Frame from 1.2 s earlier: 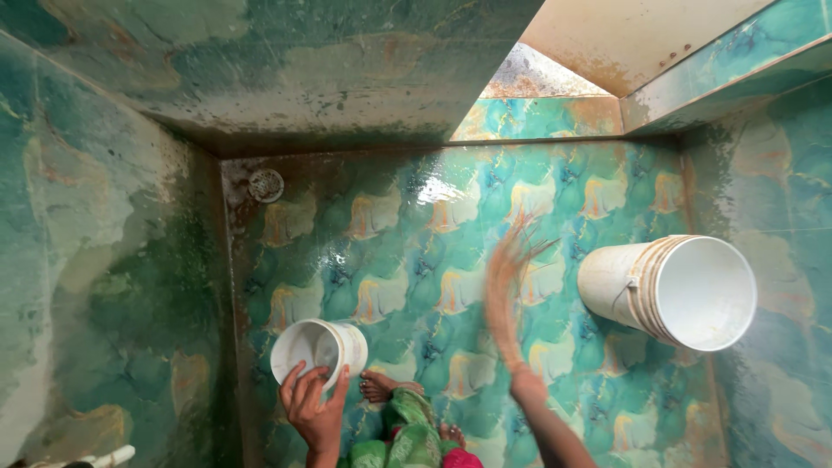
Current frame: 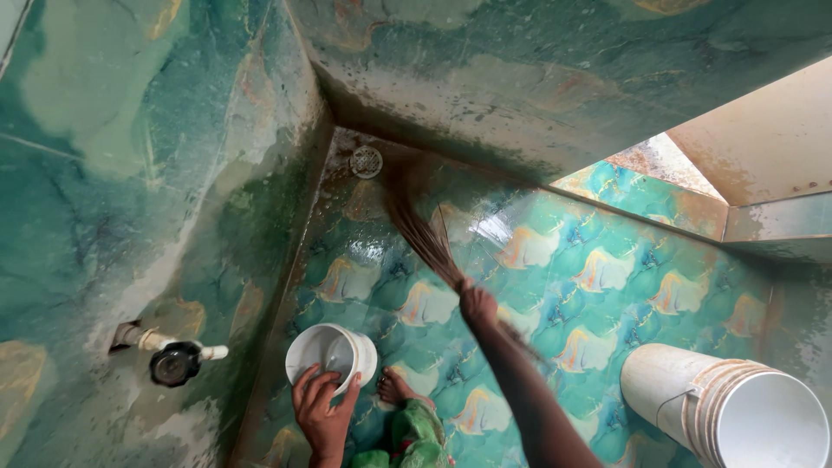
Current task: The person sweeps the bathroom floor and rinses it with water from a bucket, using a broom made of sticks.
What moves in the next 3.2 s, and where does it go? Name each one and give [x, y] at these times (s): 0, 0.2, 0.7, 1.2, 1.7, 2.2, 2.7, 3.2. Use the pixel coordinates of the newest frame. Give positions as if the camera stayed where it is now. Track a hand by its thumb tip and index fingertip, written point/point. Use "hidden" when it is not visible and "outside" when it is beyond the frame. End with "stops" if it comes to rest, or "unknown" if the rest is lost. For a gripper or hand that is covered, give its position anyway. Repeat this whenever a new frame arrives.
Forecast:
stick broom: [438, 256] [464, 250] [440, 250] [418, 227] [386, 235] [393, 172] [390, 196] [393, 239]
small white plastic tub: [330, 360] [331, 355] [334, 357] [332, 356] [322, 367] [308, 402] [300, 402] [353, 304]
left hand: [354, 381]/[342, 386] [353, 374]/[340, 378] [358, 373]/[346, 383] [362, 365]/[352, 383] [355, 374]/[346, 388] [340, 404]/[331, 417] [334, 404]/[324, 416] [381, 329]/[364, 325]
right hand: [468, 287]/[470, 272] [506, 311]/[504, 282] [500, 313]/[497, 301] [464, 268]/[465, 256] [449, 239]/[440, 232] [417, 186]/[407, 161] [437, 207]/[429, 190] [399, 272]/[412, 283]

